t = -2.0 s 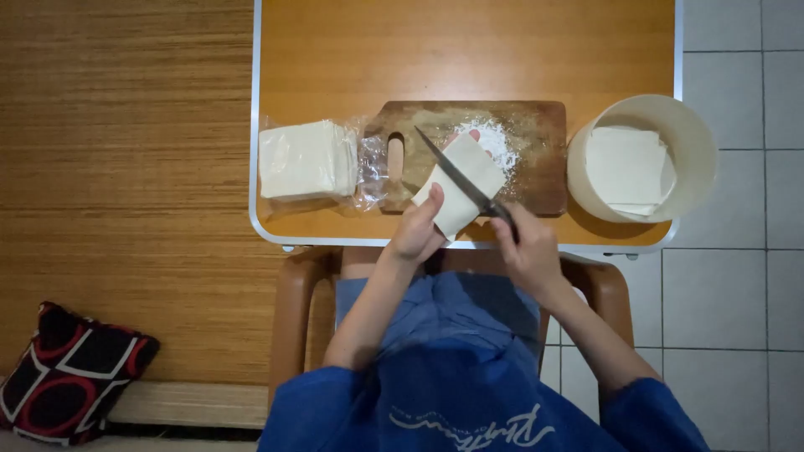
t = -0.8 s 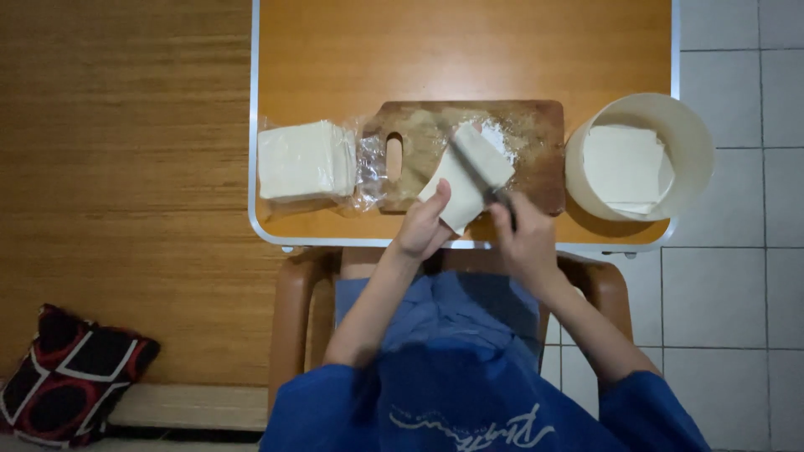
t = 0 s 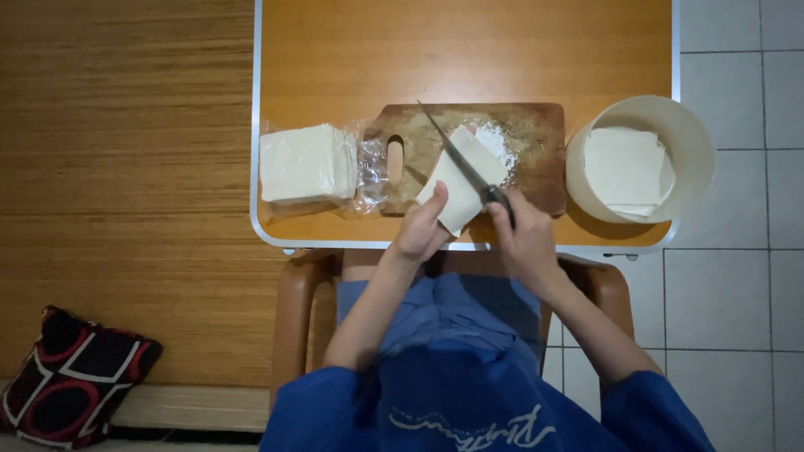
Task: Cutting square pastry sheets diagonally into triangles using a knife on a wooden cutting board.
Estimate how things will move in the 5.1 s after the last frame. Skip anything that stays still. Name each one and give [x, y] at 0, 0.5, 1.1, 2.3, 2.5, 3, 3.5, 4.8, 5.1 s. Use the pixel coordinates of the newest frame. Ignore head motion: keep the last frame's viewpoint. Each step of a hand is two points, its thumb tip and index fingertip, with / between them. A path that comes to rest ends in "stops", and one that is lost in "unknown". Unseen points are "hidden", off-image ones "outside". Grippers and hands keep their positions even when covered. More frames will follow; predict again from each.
dark-handled kitchen knife: [467, 172] [477, 176] [476, 172] [524, 105] [501, 130] [460, 190] [455, 190] [471, 169] [499, 145]
square pastry sheet: [461, 181] [460, 178] [456, 176] [463, 188] [460, 201] [449, 181] [441, 180] [441, 181] [438, 174]
left hand: [441, 173]/[474, 167] [433, 179]/[463, 167] [428, 171]/[458, 156] [394, 186]/[455, 164] [439, 192]/[459, 187] [421, 161]/[453, 148] [414, 157]/[447, 139] [414, 170]/[445, 151] [399, 161]/[425, 128]
right hand: [487, 204]/[490, 204] [496, 210]/[499, 208] [494, 207]/[494, 205] [490, 190]/[515, 180] [486, 193]/[503, 182] [480, 217]/[485, 209] [469, 219]/[478, 205] [484, 203]/[491, 202] [481, 188]/[486, 196]

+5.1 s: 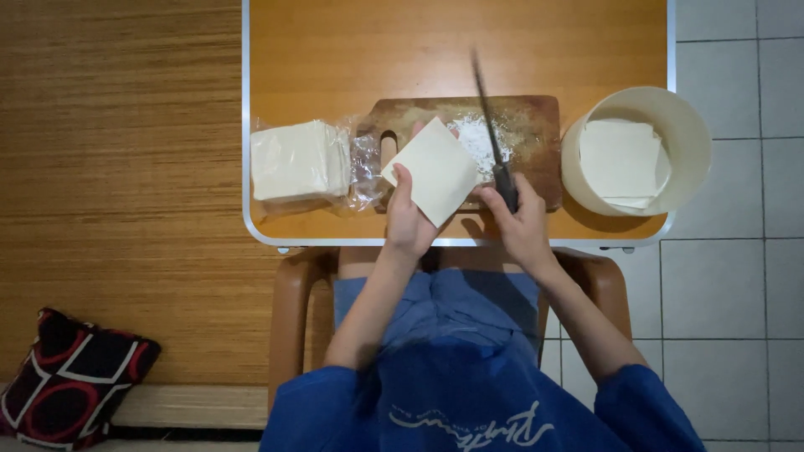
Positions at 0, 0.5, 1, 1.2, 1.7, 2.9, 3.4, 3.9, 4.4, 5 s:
dark-handled kitchen knife: [494, 141] [549, 98] [439, 197] [447, 195] [463, 186] [469, 177] [457, 178] [466, 173] [460, 190] [476, 162]
square pastry sheet: [432, 171] [453, 186] [434, 167] [438, 171] [443, 175] stops
left hand: [393, 157]/[419, 124] [417, 161]/[458, 149] [399, 159]/[441, 150] [409, 163]/[448, 155] [413, 172]/[451, 162] [416, 168]/[447, 160] [422, 170]/[452, 162] [426, 164]/[460, 159] [420, 167]/[456, 159] [425, 172]/[457, 162]
right hand: [476, 184]/[481, 192] [497, 169]/[523, 164] [466, 230]/[473, 225] [468, 227]/[475, 219] [475, 216]/[480, 208] [482, 207]/[490, 200] [473, 213]/[483, 207] [486, 207]/[493, 207] [476, 219]/[483, 212] [491, 200]/[498, 196]

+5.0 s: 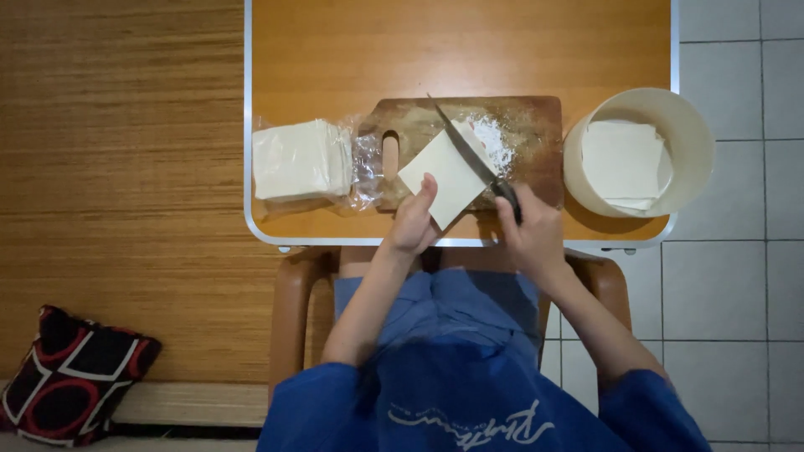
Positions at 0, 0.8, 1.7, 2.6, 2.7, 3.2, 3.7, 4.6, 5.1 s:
dark-handled kitchen knife: [477, 163] [484, 156] [475, 173] [472, 171] [480, 154] [486, 152] [486, 154] [504, 140] [473, 184]
left hand: [427, 173]/[458, 163] [426, 175]/[457, 167] [426, 178]/[459, 175] [427, 176]/[463, 178] [428, 177]/[466, 177] [424, 174]/[464, 172] [423, 172]/[469, 168] [419, 168]/[445, 133] [421, 175]/[455, 163]
right hand: [493, 202]/[500, 197] [503, 191]/[506, 195] [489, 205]/[498, 203] [489, 202]/[497, 199] [499, 192]/[503, 189] [505, 189]/[509, 189] [504, 190]/[508, 193] [523, 178]/[519, 185] [482, 212]/[492, 213]

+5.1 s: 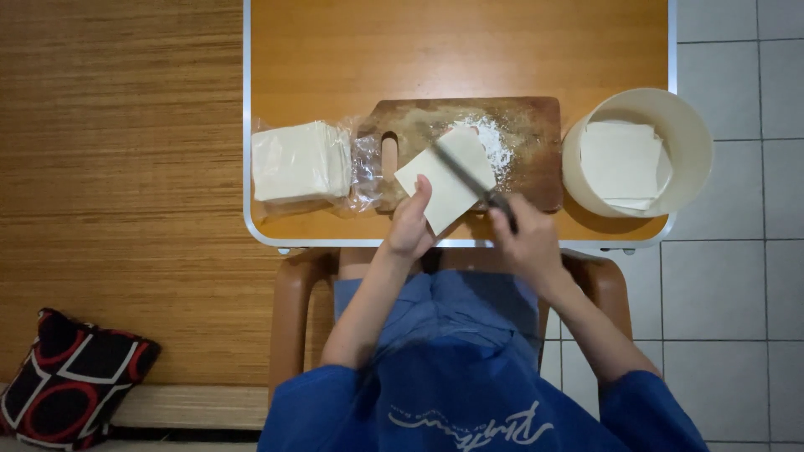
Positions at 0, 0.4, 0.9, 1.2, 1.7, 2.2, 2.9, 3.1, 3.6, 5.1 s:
dark-handled kitchen knife: [472, 183] [468, 185] [471, 170] [465, 186] [462, 183] [471, 174] [465, 182] [444, 193] [444, 188] [519, 120]
left hand: [420, 175]/[454, 163] [417, 172]/[455, 161] [420, 174]/[458, 165] [421, 174]/[456, 164] [421, 176]/[453, 167] [430, 176]/[458, 168] [409, 171]/[444, 154] [411, 170]/[447, 152] [418, 162]/[457, 145] [421, 178]/[454, 162]
right hand: [481, 212]/[491, 212] [479, 215]/[482, 207] [481, 208]/[489, 201] [475, 216]/[484, 206] [470, 212]/[480, 208] [481, 207]/[492, 204] [479, 220]/[486, 223] [467, 231]/[472, 231] [473, 223]/[478, 223] [507, 181]/[506, 189]

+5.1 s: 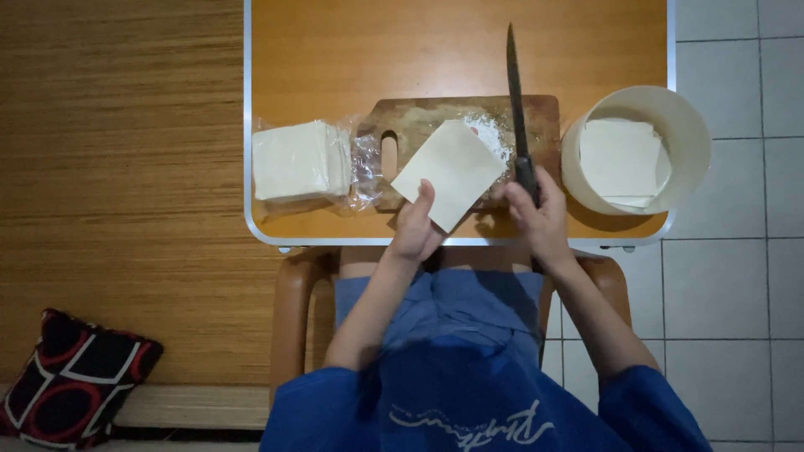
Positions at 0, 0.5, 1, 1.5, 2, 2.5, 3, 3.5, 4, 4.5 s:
dark-handled kitchen knife: [519, 119] [535, 99] [461, 186] [451, 190] [467, 180] [468, 175] [470, 167] [458, 173] [462, 171] [466, 164]
square pastry sheet: [448, 173] [452, 194] [437, 178] [439, 181] stops
left hand: [421, 178]/[454, 161] [424, 198]/[454, 190] [427, 176]/[454, 172] [431, 173]/[460, 164] [441, 175]/[469, 169] [440, 174]/[467, 168] [442, 183]/[467, 176] [438, 183]/[462, 175] [442, 181]/[466, 169] [438, 185]/[461, 178]
right hand: [507, 180]/[506, 188] [487, 174]/[510, 169] [471, 211]/[475, 206] [469, 223]/[476, 230] [475, 211]/[488, 218] [479, 207]/[490, 211] [483, 204]/[496, 206] [473, 209]/[484, 208] [478, 208]/[489, 209] [482, 201]/[493, 200]

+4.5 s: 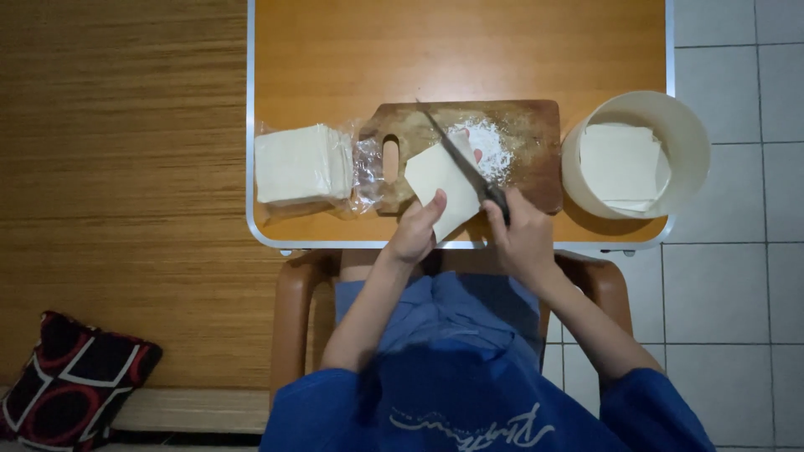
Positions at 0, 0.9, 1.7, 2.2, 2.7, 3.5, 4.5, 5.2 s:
left hand: [439, 189]/[462, 181] [437, 190]/[463, 183] [441, 188]/[469, 182] [435, 185]/[465, 181] [433, 190]/[463, 184] [438, 185]/[468, 178] [434, 172]/[468, 165] [432, 181]/[462, 174]

